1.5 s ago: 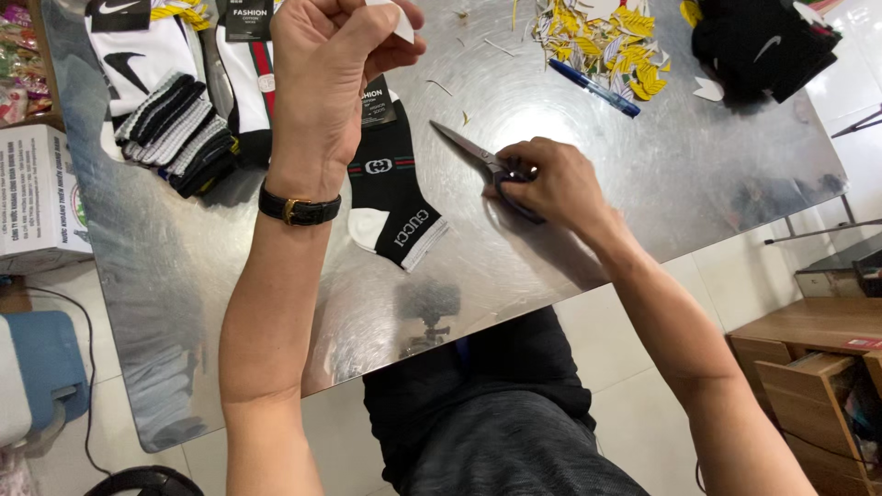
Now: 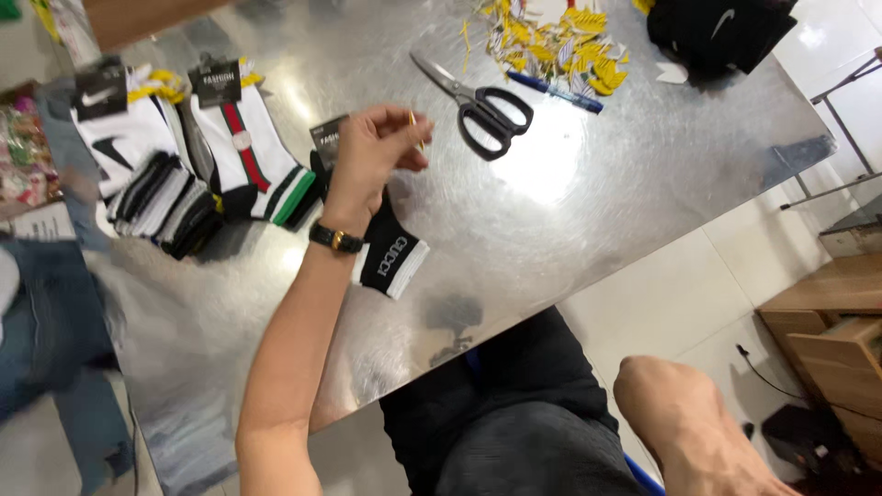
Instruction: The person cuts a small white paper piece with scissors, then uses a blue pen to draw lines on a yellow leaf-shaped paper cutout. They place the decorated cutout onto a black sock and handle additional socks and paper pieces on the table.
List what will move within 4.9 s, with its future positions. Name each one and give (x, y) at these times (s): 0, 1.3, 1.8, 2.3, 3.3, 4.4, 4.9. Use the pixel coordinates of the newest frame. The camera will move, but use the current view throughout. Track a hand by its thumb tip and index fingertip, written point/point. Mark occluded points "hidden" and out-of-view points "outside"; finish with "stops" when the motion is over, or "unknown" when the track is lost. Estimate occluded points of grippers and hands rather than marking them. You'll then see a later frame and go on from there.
blue pen: (555, 91) (537, 125) (500, 136) (502, 140) (645, 153) (505, 109) (500, 114)
yellow leaf-shaped paper cutout with white back: (416, 132) (464, 162) (476, 164) (488, 183) hidden (450, 141) (442, 138)
left hand: (428, 123)/(427, 120) (473, 164)/(471, 152) (480, 168)/(479, 154) (479, 181)/(483, 176) (472, 190)/(473, 187) (462, 178)/(457, 148) (452, 170)/(449, 143)
right hand: outside/(684, 480) (564, 140)/(568, 128) (484, 181)/(489, 168) (499, 175)/(491, 183) (632, 147)/(616, 149) (473, 130)/(478, 123) (464, 129)/(475, 124)

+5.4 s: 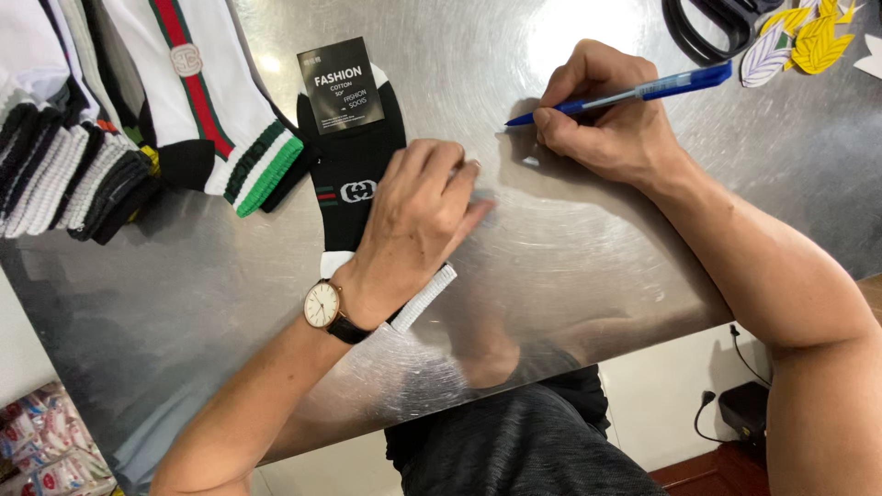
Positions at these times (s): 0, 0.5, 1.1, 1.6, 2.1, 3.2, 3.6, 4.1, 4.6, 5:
blue pen: (619, 98) (629, 103) (632, 108) (674, 85) (656, 108) (603, 121) (601, 126) (609, 116) (619, 112) (614, 108)
yellow leaf-shaped paper cutout with white back: (473, 163) (531, 275) (576, 387) (525, 219) (507, 148) (494, 137) stops
left hand: (485, 205)/(470, 167) (573, 360)/(562, 300) (569, 410)/(564, 401) (522, 242)/(517, 205) (520, 240)/(515, 168) (513, 234)/(497, 167) (512, 232)/(496, 165) (511, 234)/(499, 165) (510, 236)/(497, 159) (510, 236)/(494, 158)
right hand: (536, 112)/(558, 108) (549, 115)/(568, 112) (552, 117)/(574, 119) (590, 90)/(610, 89) (577, 119)/(590, 114) (522, 130)/(544, 120) (519, 128)/(544, 121) (531, 110)/(554, 103) (539, 101)/(564, 100) (535, 107)/(558, 101)

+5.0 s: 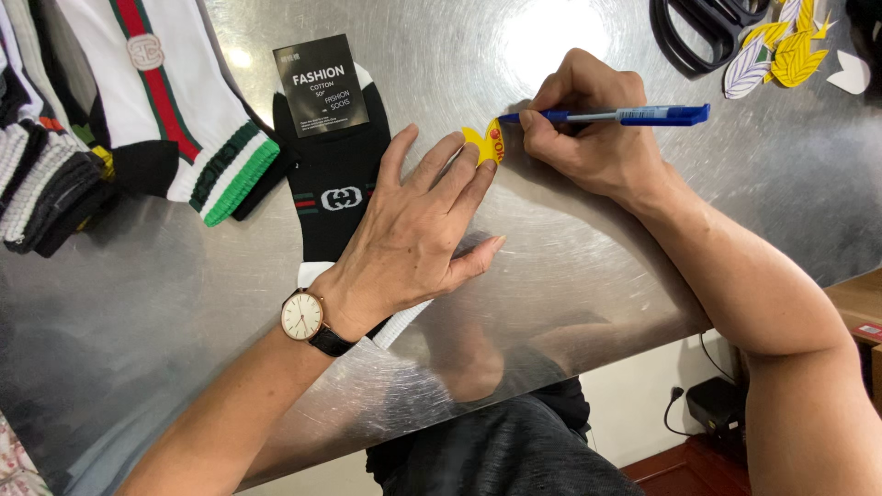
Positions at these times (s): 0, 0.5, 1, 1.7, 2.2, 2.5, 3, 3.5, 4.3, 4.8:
blue pen: (604, 117) (606, 118) (611, 123) (606, 148) (608, 146) (605, 152) (612, 140) (611, 143) (601, 150) (618, 149)
yellow leaf-shaped paper cutout with white back: (485, 142) (487, 145) (487, 145) (485, 148) (485, 149) (485, 148) (487, 149) (486, 151) (485, 158) (503, 177)
left hand: (500, 245)/(484, 166) (500, 243)/(479, 168) (499, 244)/(479, 172) (496, 249)/(477, 175) (498, 250)/(476, 177) (496, 249)/(477, 175) (498, 250)/(478, 178) (499, 251)/(478, 176) (497, 256)/(475, 186) (495, 265)/(488, 202)
right hand: (524, 114)/(548, 108) (527, 119)/(547, 116) (529, 129)/(550, 131) (518, 160)/(545, 158) (519, 160)/(547, 160) (517, 161)/(545, 159) (530, 140)/(553, 137) (526, 135)/(553, 132) (518, 159)/(540, 157) (529, 168)/(555, 158)

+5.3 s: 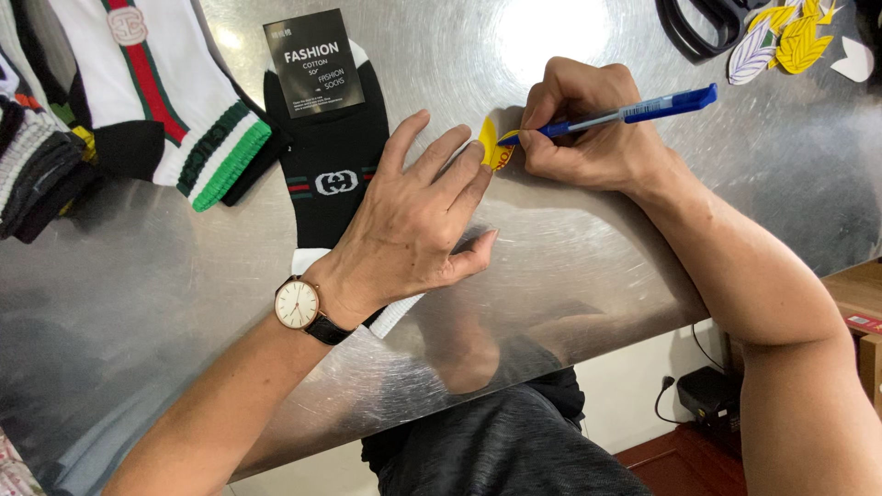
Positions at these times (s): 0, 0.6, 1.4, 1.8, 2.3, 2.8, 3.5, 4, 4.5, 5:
blue pen: (608, 118) (605, 113) (607, 117) (597, 120) (593, 123) (591, 125) (591, 133) (590, 137) (592, 140) (598, 139)
left hand: (490, 235)/(480, 173) (490, 236)/(479, 177) (490, 243)/(480, 178) (494, 248)/(484, 181) (490, 248)/(482, 183) (487, 249)/(479, 187) (489, 249)/(480, 186) (487, 250)/(478, 187) (467, 253)/(477, 186) (455, 248)/(481, 179)
right hand: (514, 138)/(545, 129) (516, 125)/(543, 120) (519, 115)/(545, 109) (510, 123)/(535, 115) (508, 124)/(533, 116) (505, 129)/(528, 122) (505, 145)/(531, 138) (505, 163)/(530, 153) (510, 169)/(532, 157) (522, 171)/(539, 164)

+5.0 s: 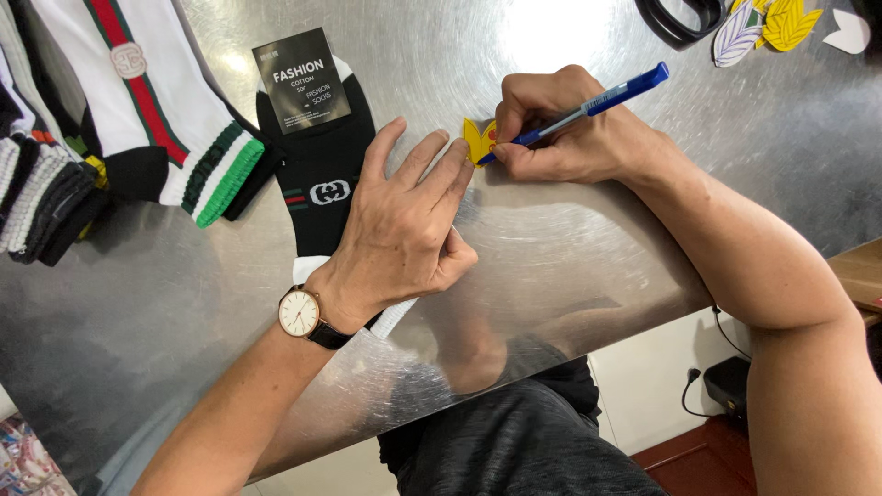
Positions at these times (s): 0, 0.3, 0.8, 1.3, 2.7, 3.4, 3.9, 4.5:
blue pen: (573, 117) (584, 114) (573, 122) (599, 103) (570, 122) (571, 117) (571, 114) (560, 62)
yellow leaf-shaped paper cutout with white back: (480, 141) (484, 140) (482, 142) (485, 142) (472, 149) (472, 150) (470, 150) (412, 120)
left hand: (443, 230)/(464, 163) (444, 231)/(463, 164) (448, 232)/(463, 163) (448, 229)/(469, 161) (441, 236)/(467, 173) (439, 238)/(465, 174) (443, 239)/(463, 174) (417, 207)/(403, 186)
right hand: (503, 153)/(520, 145) (507, 147)/(523, 140) (502, 154)/(519, 147) (517, 136)/(532, 131) (492, 147)/(513, 133) (492, 136)/(515, 125) (493, 128)/(516, 120) (486, 81)/(499, 72)

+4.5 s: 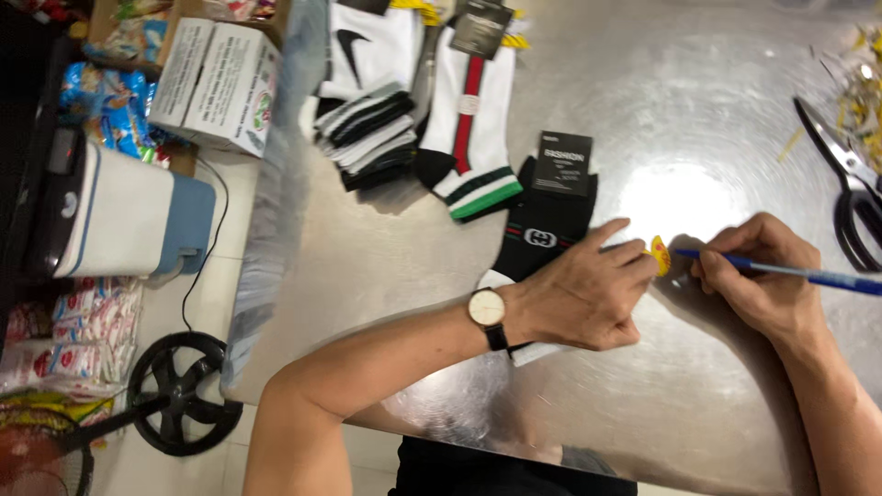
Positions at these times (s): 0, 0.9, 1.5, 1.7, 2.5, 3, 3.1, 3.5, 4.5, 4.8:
blue pen: (779, 270) (690, 215) (633, 291) (656, 311) (661, 331) (664, 326) (665, 327) (672, 328) (663, 327) (660, 331)
yellow leaf-shaped paper cutout with white back: (659, 255) (555, 242) (517, 310) (554, 310) (561, 300) (561, 300) (562, 301) (560, 299) stops
left hand: (626, 313)/(621, 293) (555, 316)/(525, 310) (493, 364)/(509, 324) (518, 360)/(543, 327) (528, 355)/(554, 319) (527, 355)/(553, 318) (528, 355)/(554, 319) (526, 355)/(553, 314) stops
right hand: (705, 253)/(718, 252) (696, 195)/(695, 243) (569, 279)/(581, 283) (577, 302)/(595, 304) (580, 315)/(602, 317) (585, 299)/(610, 304) (587, 302)/(612, 307) (589, 313)/(611, 319) (585, 301)/(606, 307) (585, 322)/(602, 324)

